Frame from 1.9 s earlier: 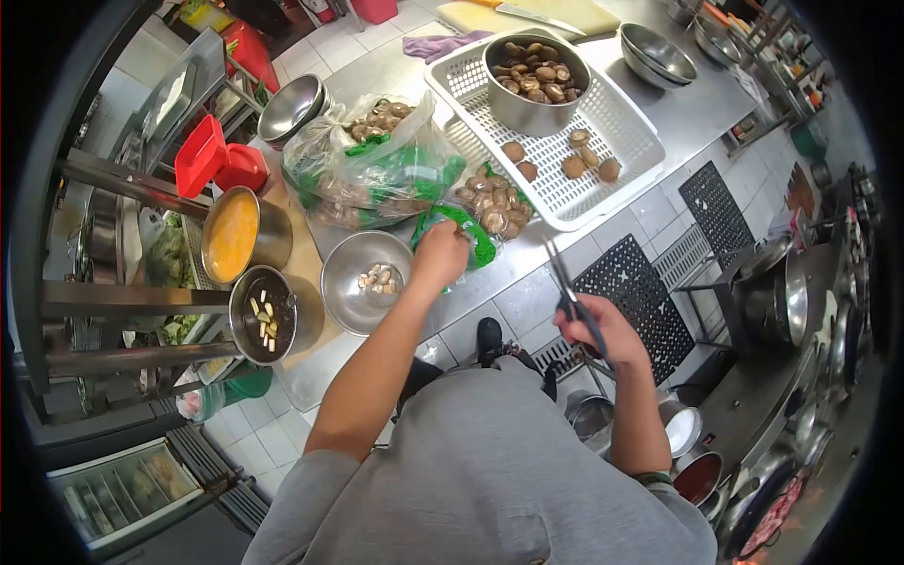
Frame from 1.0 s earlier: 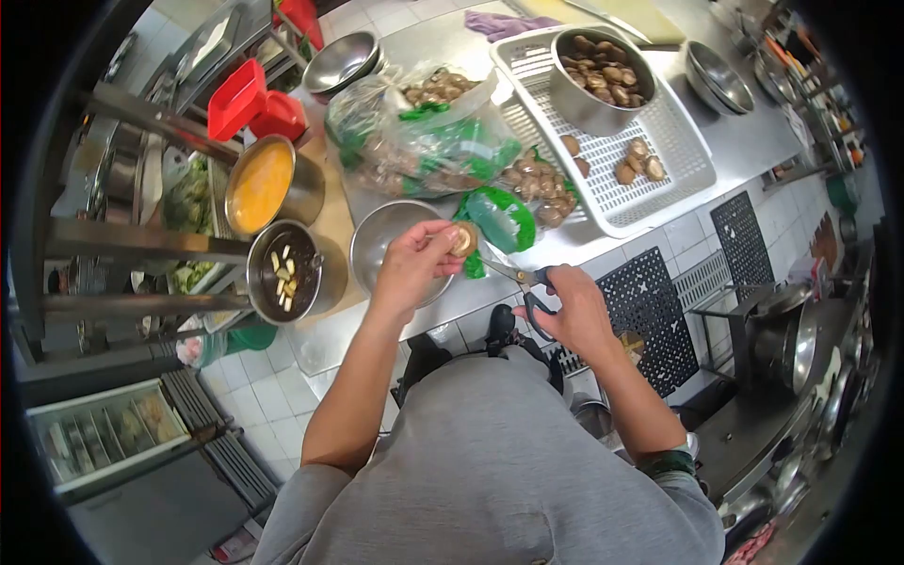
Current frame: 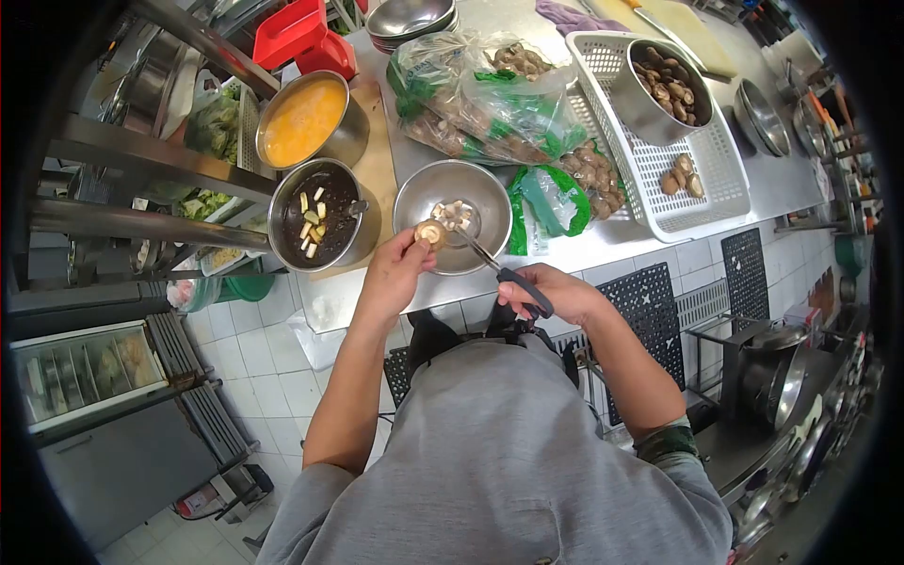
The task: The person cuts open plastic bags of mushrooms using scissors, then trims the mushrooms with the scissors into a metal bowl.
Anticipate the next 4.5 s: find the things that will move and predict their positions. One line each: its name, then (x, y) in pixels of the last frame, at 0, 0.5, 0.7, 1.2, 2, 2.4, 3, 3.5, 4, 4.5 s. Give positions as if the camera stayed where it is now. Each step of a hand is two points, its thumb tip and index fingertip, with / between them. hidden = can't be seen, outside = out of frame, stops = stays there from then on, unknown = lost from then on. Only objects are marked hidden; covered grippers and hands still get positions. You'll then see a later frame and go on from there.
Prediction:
black-handled scissors: (501, 273) (680, 295) (657, 305) (602, 241) (606, 236) (539, 267) (505, 259) (532, 259) (474, 195) (486, 181)
brown shiitake mushroom: (429, 234) (708, 135) (733, 179) hidden hidden hidden hidden hidden hidden hidden
brown shiitake mushroom: hidden hidden hidden hidden (561, 204) (499, 217) (463, 232) (442, 235) (456, 241) (443, 245)
left hand: (427, 240)/(437, 235) (603, 190)/(593, 184) (563, 201)/(550, 192) (565, 191)/(554, 174) (559, 206)/(554, 196) (491, 225)/(491, 209) (455, 238)/(460, 233) (433, 241)/(430, 230) (457, 252)/(448, 226) (425, 234)/(438, 229)
right hand: (496, 289)/(511, 304) (685, 330)/(655, 318) (653, 328)/(637, 326) (589, 244)/(602, 266) (591, 248)/(608, 266) (533, 298)/(567, 290) (505, 288)/(536, 279) (506, 279)/(523, 275) (467, 238)/(469, 223) (465, 224)/(466, 208)

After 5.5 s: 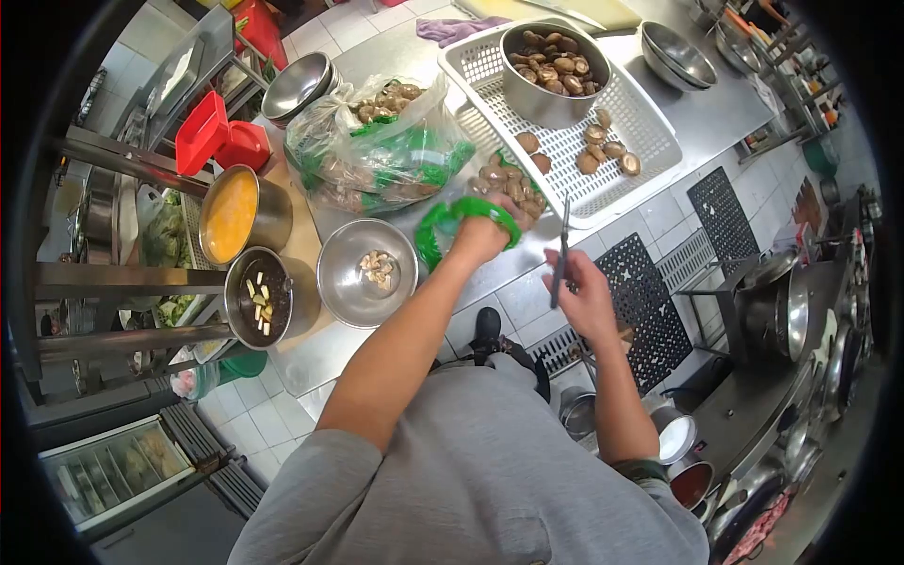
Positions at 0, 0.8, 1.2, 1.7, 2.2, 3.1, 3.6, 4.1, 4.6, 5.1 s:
black-handled scissors: (562, 254) (470, 282) (421, 309) (404, 317) (402, 322) (422, 300) (434, 263) (632, 199) (555, 244) (500, 192)
small green and clear mushroom bag: (484, 209) (483, 212) (483, 212) (483, 212) (483, 212) (483, 212) (483, 212) (483, 212) (468, 201) (469, 195)
brown shiitake mushroom: hidden (394, 278) (357, 304) (350, 309) (341, 310) (340, 297) (354, 271) (546, 137) hidden hidden
left hand: (513, 221)/(509, 214) (402, 294)/(387, 267) (358, 317)/(345, 291) (354, 322)/(342, 303) (337, 314)/(332, 298) (336, 305)/(330, 286) (353, 277)/(341, 262) (509, 145)/(507, 130) (469, 217)/(464, 197) (481, 217)/(467, 182)
right hand: (547, 277)/(554, 261) (466, 326)/(488, 294) (434, 337)/(453, 307) (415, 345)/(440, 322) (397, 333)/(421, 350) (442, 333)/(453, 295) (463, 303)/(467, 257) (602, 232)/(616, 219) (535, 268)/(548, 252) (492, 209)/(508, 183)

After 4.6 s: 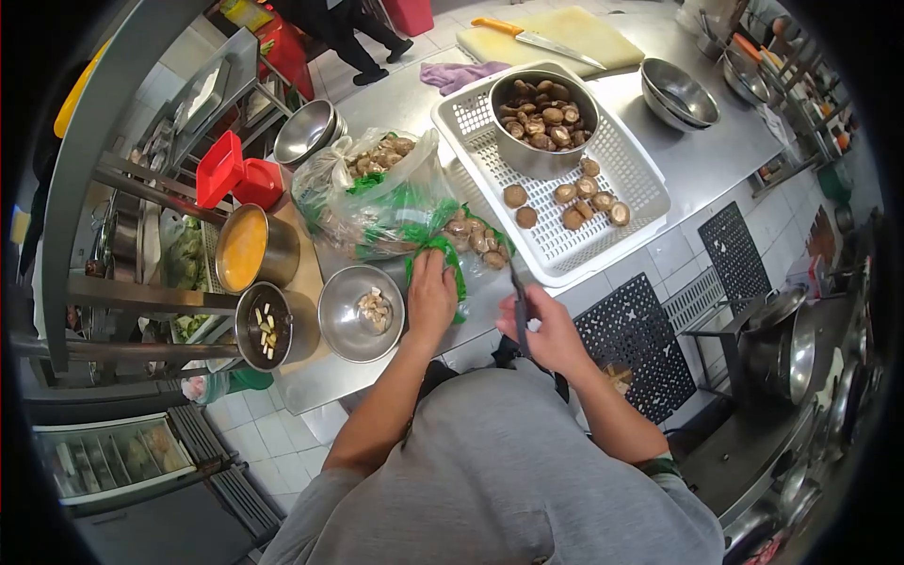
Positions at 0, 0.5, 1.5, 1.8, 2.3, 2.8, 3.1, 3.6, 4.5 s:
black-handled scissors: (520, 304) (478, 249) (452, 319) (389, 357) (372, 364) (371, 370) (384, 365) (517, 365) (493, 281)
brown shiitake mushroom: hidden hidden (372, 294) (364, 309) (365, 320) (349, 325) (338, 327) (586, 173) hidden
left hand: (449, 272)/(444, 253) (465, 268)/(451, 236) (354, 306)/(364, 286) (326, 326)/(343, 309) (330, 342)/(341, 319) (331, 338)/(339, 321) (325, 335)/(332, 321) (408, 268)/(410, 256) (461, 283)/(470, 274)
right hand: (497, 326)/(514, 310) (470, 265)/(487, 240) (434, 337)/(463, 327) (382, 383)/(410, 373) (369, 386)/(395, 382) (358, 382)/(382, 395) (372, 390)/(408, 387) (503, 389)/(507, 384) (480, 297)/(501, 285)

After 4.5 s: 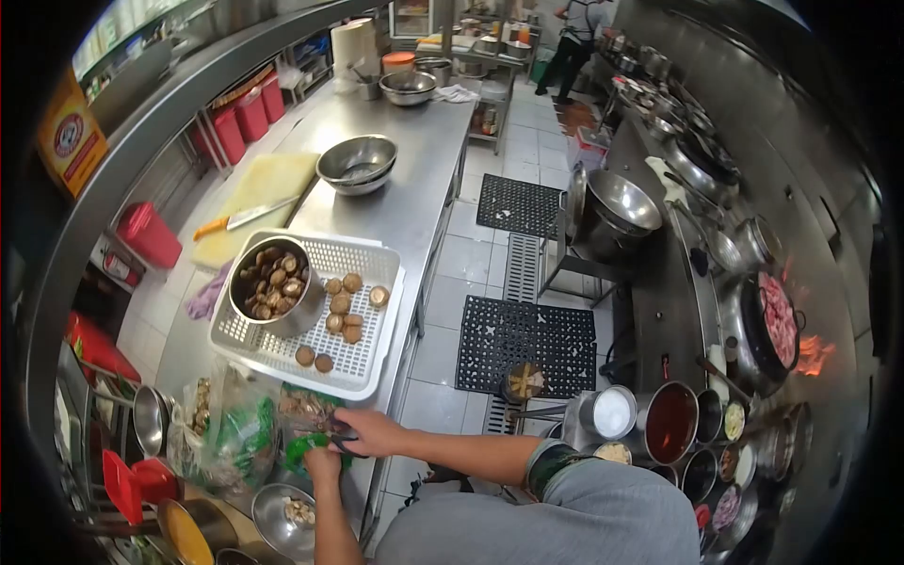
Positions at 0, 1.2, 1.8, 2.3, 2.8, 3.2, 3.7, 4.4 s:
black-handled scissors: (333, 428) (324, 528) (326, 534) (329, 541) (328, 540) (331, 537) (316, 534) (366, 484)
small green and clear mushroom bag: (307, 428) (320, 444) stops
brown shiitake mushroom: hidden (286, 537) (283, 541) (282, 545) (292, 546) (289, 550) (284, 552) (241, 447)
left hand: (329, 444)/(329, 433) (277, 540)/(265, 525) (277, 548)/(275, 536) (286, 555)/(272, 540) (298, 556)/(289, 542) (289, 557)/(280, 544) (285, 559)/(273, 546) (235, 465)/(232, 444)
right hand: (335, 446)/(342, 426) (331, 547)/(343, 526) (349, 543)/(340, 526) (344, 556)/(349, 536) (344, 556)/(352, 531) (334, 558)/(359, 544) (353, 550)/(336, 525) (386, 505)/(376, 491)

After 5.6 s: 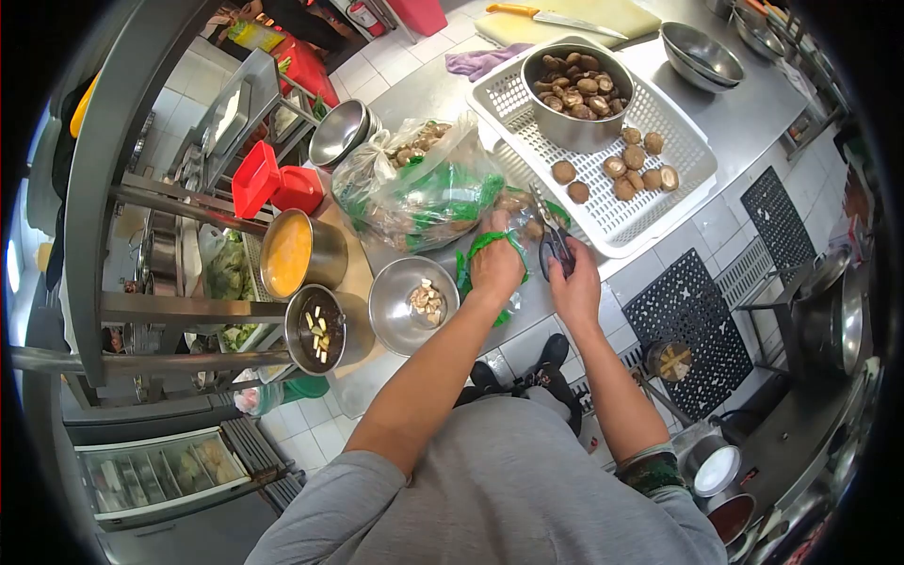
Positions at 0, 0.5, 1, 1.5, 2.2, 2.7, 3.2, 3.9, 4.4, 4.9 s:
black-handled scissors: (552, 233) (506, 334) (446, 352) (440, 360) (435, 356) (443, 357) (482, 370) (559, 324) (500, 331) (437, 358)
brown shiitake mushroom: hidden (426, 303) (405, 333) (402, 343) (401, 332) (394, 329) (431, 256) hidden hidden hidden
brown shiitake mushroom: hidden hidden hidden hidden hidden hidden hidden hidden (412, 319) (381, 344)
left hand: (520, 242)/(506, 223) (413, 298)/(426, 286) (390, 331)/(407, 321) (387, 333)/(404, 327) (386, 325)/(402, 323) (379, 323)/(393, 318) (401, 254)/(426, 236) (501, 251)/(501, 254) (418, 326)/(420, 300) (387, 361)/(377, 328)
right hand: (555, 261)/(570, 240) (500, 363)/(520, 340) (458, 378)/(471, 356) (453, 383)/(465, 367) (435, 384)/(465, 361) (426, 377)/(461, 381) (489, 406)/(504, 393) (549, 355)/(565, 349) (493, 371)/(520, 351) (447, 387)/(461, 356)

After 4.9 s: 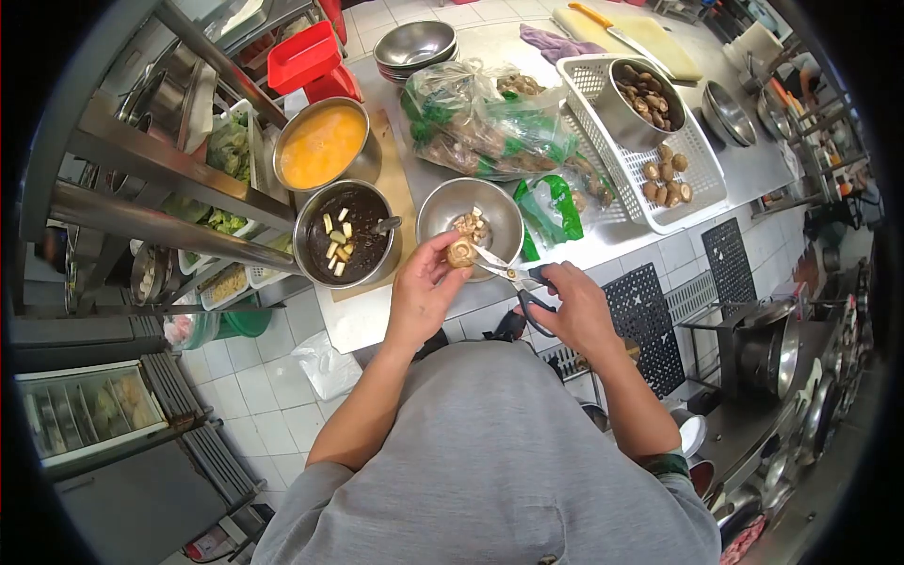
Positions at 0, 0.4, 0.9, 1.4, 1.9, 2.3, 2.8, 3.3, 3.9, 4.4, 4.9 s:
black-handled scissors: (518, 278) (505, 282) (496, 298) (521, 273) (592, 288) (623, 297) (604, 279) (526, 268) (507, 275) (565, 276) (620, 283)
brown shiitake mushroom: (460, 253) (462, 255) (453, 252) (442, 242) (644, 146) hidden hidden hidden hidden hidden hidden
brown shiitake mushroom: hidden hidden hidden hidden hidden hidden (533, 213) (479, 234) (458, 238) (497, 198) hidden
left hand: (466, 272)/(458, 235) (467, 272)/(461, 238) (456, 265)/(451, 237) (448, 254)/(437, 228) (612, 152)/(598, 129) (558, 208)/(554, 208) (537, 220)/(535, 197) (476, 247)/(473, 217) (455, 246)/(450, 226) (502, 205)/(494, 184) (581, 203)/(591, 191)
right hand: (525, 310)/(545, 280) (516, 311)/(533, 293) (485, 308)/(504, 325) (521, 274)/(509, 308) (584, 317)/(576, 310) (610, 310)/(611, 304) (591, 307)/(604, 294) (529, 302)/(554, 285) (494, 282)/(515, 300) (563, 312)/(557, 299) (608, 307)/(607, 299)

